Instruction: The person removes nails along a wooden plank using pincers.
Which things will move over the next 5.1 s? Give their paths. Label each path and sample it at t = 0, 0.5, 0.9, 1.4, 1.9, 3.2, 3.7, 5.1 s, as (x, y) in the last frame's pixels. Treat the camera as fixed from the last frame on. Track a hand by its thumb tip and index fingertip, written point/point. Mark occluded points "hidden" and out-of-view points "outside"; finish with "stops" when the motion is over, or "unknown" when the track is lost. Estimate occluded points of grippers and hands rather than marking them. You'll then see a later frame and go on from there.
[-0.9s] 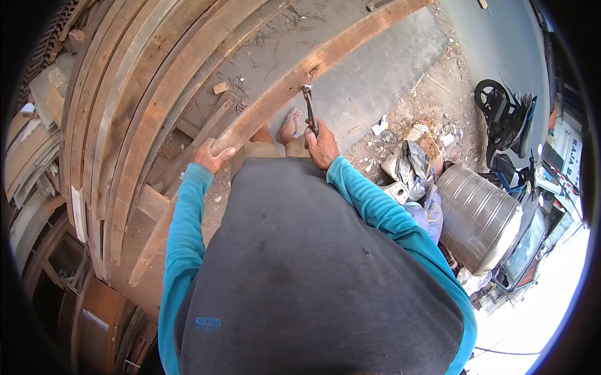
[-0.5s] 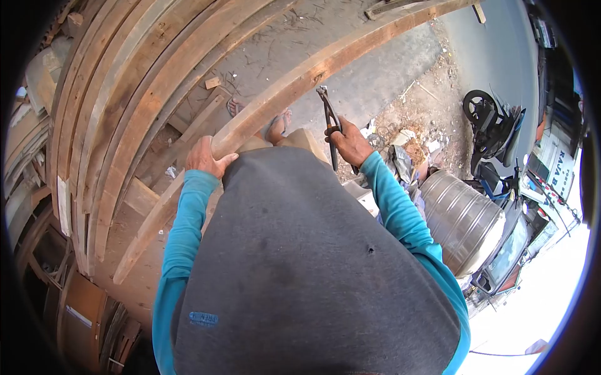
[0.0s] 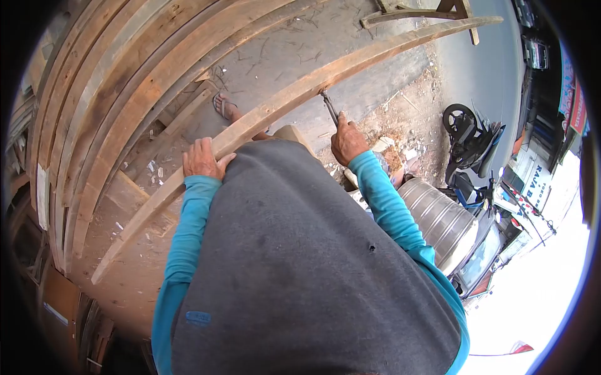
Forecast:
long wooden plank: (297, 93) (293, 93) (295, 92) (295, 93) (293, 94) (298, 88) (295, 85) (303, 82)
metal pincers: (332, 112) (379, 86) (348, 120) (337, 111) (339, 110) (346, 115) (317, 110) (314, 126)
left hand: (232, 157)/(210, 144) (230, 157)/(208, 139) (230, 156)/(208, 140) (231, 156)/(209, 142) (229, 157)/(210, 142) (227, 155)/(207, 137) (221, 154)/(208, 132) (224, 152)/(217, 123)
right hand: (337, 134)/(343, 114) (392, 96)/(384, 84) (354, 127)/(354, 124) (342, 128)/(346, 107) (346, 122)/(346, 111) (344, 122)/(338, 123) (310, 121)/(314, 113) (312, 129)/(311, 124)

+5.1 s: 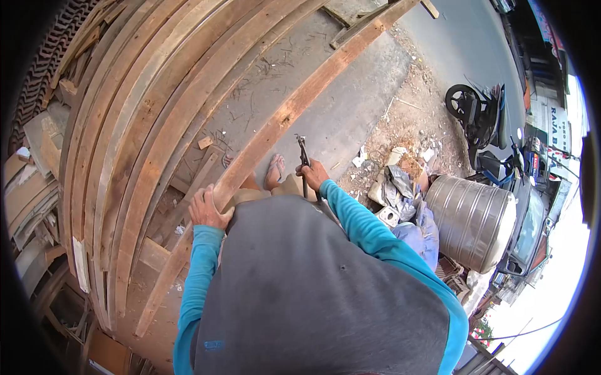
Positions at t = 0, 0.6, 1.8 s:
long wooden plank: (274, 128) (268, 95) (306, 30)
metal pincers: (305, 163) (321, 102) (277, 89)
left hand: (226, 208)/(211, 185) (201, 194)/(190, 177) (177, 161)/(186, 157)
right hand: (303, 167)/(302, 162) (325, 84)/(316, 94) (263, 81)/(267, 94)

